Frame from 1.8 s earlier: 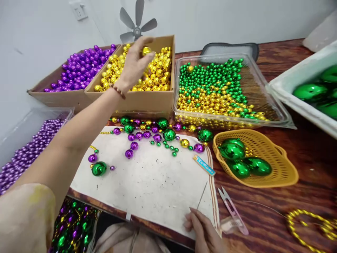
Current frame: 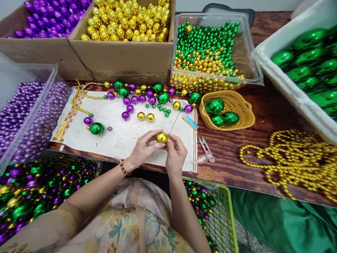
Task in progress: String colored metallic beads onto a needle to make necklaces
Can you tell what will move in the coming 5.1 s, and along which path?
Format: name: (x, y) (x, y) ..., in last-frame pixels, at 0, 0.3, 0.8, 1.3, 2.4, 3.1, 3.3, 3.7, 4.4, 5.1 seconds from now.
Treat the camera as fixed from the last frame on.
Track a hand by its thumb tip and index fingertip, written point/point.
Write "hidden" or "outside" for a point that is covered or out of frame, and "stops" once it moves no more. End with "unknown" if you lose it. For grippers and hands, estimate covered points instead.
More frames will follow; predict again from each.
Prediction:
large gold bead: (162, 138) (157, 131) (150, 122) (143, 116) (154, 135) (174, 146) (171, 143) (164, 149) (161, 150) (164, 144)
small green bead: hidden hidden hidden hidden hidden hidden (171, 110) (154, 114) (151, 117) (164, 134)
long beading needle: (174, 124) (164, 126) (162, 135) (152, 143) (156, 132) (177, 135) (174, 132) (163, 136) (157, 136) (163, 129)
left hand: (164, 144)/(164, 131) (159, 139)/(161, 124) (151, 129)/(152, 116) (143, 117)/(144, 109) (153, 141)/(155, 130) (167, 113)/(170, 117) (172, 113)/(174, 111) (154, 112)/(158, 112) (151, 114)/(156, 114) (166, 133)/(167, 132)
right hand: (168, 138)/(166, 136) (162, 140)/(161, 137) (161, 153)/(159, 151) (155, 162)/(152, 160) (154, 153)/(151, 152) (171, 154)/(169, 154) (169, 154)/(166, 152) (165, 160)/(163, 159) (164, 161)/(161, 160) (164, 151)/(162, 152)

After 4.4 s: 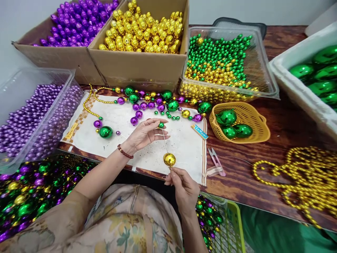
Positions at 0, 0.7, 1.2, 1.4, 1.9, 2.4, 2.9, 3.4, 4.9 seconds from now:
large gold bead: (170, 160) (172, 153) (185, 156) (185, 157) (185, 156) (184, 155) (183, 154) stops
small green bead: (161, 125) (174, 144) (185, 150) (185, 151) (185, 149) (184, 148) (183, 147) stops
long beading needle: (166, 145) (172, 137) (187, 142) (187, 141) (186, 141) (185, 139) (183, 138) (182, 138) (180, 138)
left hand: (161, 122)/(166, 122) (176, 143)/(177, 141) (180, 133)/(182, 133) (173, 127)/(174, 126) (165, 118)/(168, 114) (151, 125)/(154, 117) (156, 125)/(161, 118) (158, 125)/(163, 115) (166, 107)/(164, 101)
right hand: (172, 172)/(169, 170) (172, 161)/(169, 162) (184, 162)/(180, 163) (185, 162)/(180, 163) (185, 163)/(181, 164) (184, 162)/(181, 163) stops

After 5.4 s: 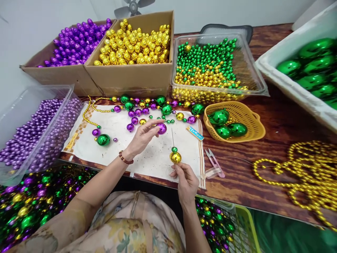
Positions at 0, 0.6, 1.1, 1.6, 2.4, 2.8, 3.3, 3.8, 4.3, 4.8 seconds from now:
large gold bead: (175, 157) (183, 154) (179, 157) (164, 163) (161, 162) (158, 161) (157, 161) (157, 159) (158, 161) (157, 157)
small green bead: (174, 150) (186, 146) (182, 149) (163, 155) (160, 154) (157, 154) (156, 154) (157, 151) (158, 155) (155, 150)
large purple bead: (162, 129) (174, 148) (167, 144) (151, 125) (151, 126) (146, 123) (145, 122) (150, 129) (151, 138) (147, 134)
long beading needle: (173, 141) (189, 138) (184, 141) (161, 146) (158, 146) (155, 143) (154, 143) (156, 144) (158, 150) (154, 144)
left hand: (160, 128)/(165, 122) (172, 147)/(178, 142) (166, 149)/(169, 138) (149, 126)/(150, 118) (148, 127)/(151, 119) (143, 122)/(146, 115) (141, 120)/(145, 116) (147, 129)/(149, 121) (151, 145)/(152, 130) (146, 137)/(146, 126)
right hand: (177, 165)/(175, 166) (179, 160)/(177, 159) (176, 163)/(174, 165) (166, 170)/(163, 172) (163, 169)/(159, 171) (159, 169)/(156, 171) (159, 169)/(156, 171) (159, 166)/(155, 169) stops

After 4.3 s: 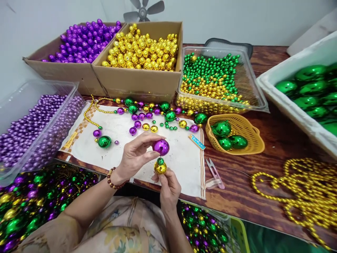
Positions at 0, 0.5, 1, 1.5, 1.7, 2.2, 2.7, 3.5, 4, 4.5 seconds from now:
large gold bead: (161, 168) (159, 165) (162, 161) (185, 162) (187, 161) (189, 157) (190, 160) (176, 162) (170, 159) (160, 166)
small green bead: (161, 162) (158, 157) (163, 153) (188, 156) (189, 155) (192, 151) (191, 151) (173, 152) (169, 151) (166, 161)
large purple bead: (161, 148) (156, 142) (166, 144) (185, 147) (185, 148) (188, 142) (189, 140) (171, 140) (168, 140) (173, 156)
small gold bead: hidden hidden hidden hidden hidden hidden (201, 108) (168, 125) (167, 133) (180, 150)
long beading needle: (161, 157) (157, 151) (169, 144) (180, 138) (179, 139) (183, 134) (184, 132) (167, 131) (171, 165) (184, 152)
left hand: (160, 154)/(162, 139) (154, 144)/(154, 134) (163, 144)/(164, 135) (193, 110)/(194, 112) (202, 92)/(204, 95) (194, 96)/(192, 97) (194, 104)/(197, 105) (166, 120)/(169, 121) (169, 128)/(168, 130) (183, 147)/(180, 150)
right hand: (162, 173)/(157, 176) (162, 172)/(157, 176) (160, 166)/(160, 169) (180, 165)/(177, 167) (183, 165)/(179, 168) (184, 162)/(181, 165) (184, 167)/(180, 169) (176, 169)/(174, 173) (170, 166)/(170, 168) (189, 154)/(184, 153)

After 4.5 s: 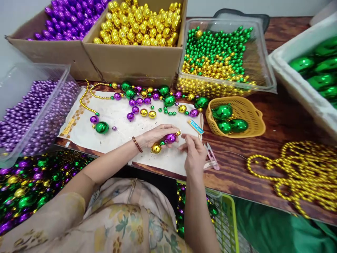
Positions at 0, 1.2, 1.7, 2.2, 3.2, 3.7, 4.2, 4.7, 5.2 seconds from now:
large gold bead: (156, 148) (130, 142) hidden hidden (110, 138) stops
small green bead: (163, 143) hidden hidden hidden (116, 136) stops
large purple bead: (171, 138) (146, 141) hidden hidden (122, 134) stops
small gold bead: (178, 133) (156, 141) (141, 138) (129, 137) stops
jumbo green bead: (223, 112) (223, 112) (223, 112) (223, 112) (238, 116) (178, 145) (173, 140) (166, 132) (157, 116)
long beading needle: (183, 136) (227, 161) (268, 179) (327, 205) (228, 155) (197, 141) (189, 132) (187, 140) (162, 145)
left hand: (181, 130)/(179, 134) (159, 141)/(157, 144) (131, 136)/(132, 135) (131, 137)/(133, 133) (239, 125)/(215, 143) (176, 149)/(178, 131) (170, 144)/(179, 132) (168, 140)/(173, 125) (155, 117)/(159, 105)
right hand: (187, 137)/(183, 137) (240, 156)/(243, 163) unknown

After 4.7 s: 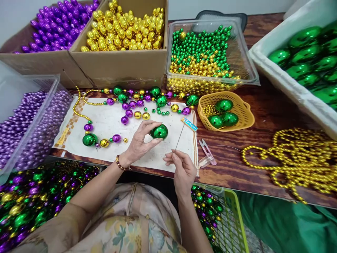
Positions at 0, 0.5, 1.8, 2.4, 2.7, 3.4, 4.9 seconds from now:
jumbo green bead: (159, 131) (147, 116) (155, 129) (154, 133) (151, 129) (152, 129) (145, 127)
long beading needle: (180, 137) (156, 145) (160, 147) (160, 150) (158, 148) (158, 146) (154, 148)
left hand: (161, 139)/(164, 124) (145, 118)/(148, 106) (153, 135)/(154, 117) (151, 143)/(152, 120) (146, 134)/(149, 116) (151, 136)/(150, 116) (158, 135)/(149, 115)
right hand: (174, 154)/(171, 151) (161, 164)/(158, 161) (160, 156)/(156, 153) (161, 157)/(156, 155) (161, 159)/(156, 158) (159, 154)/(154, 153) (155, 154)/(150, 153)

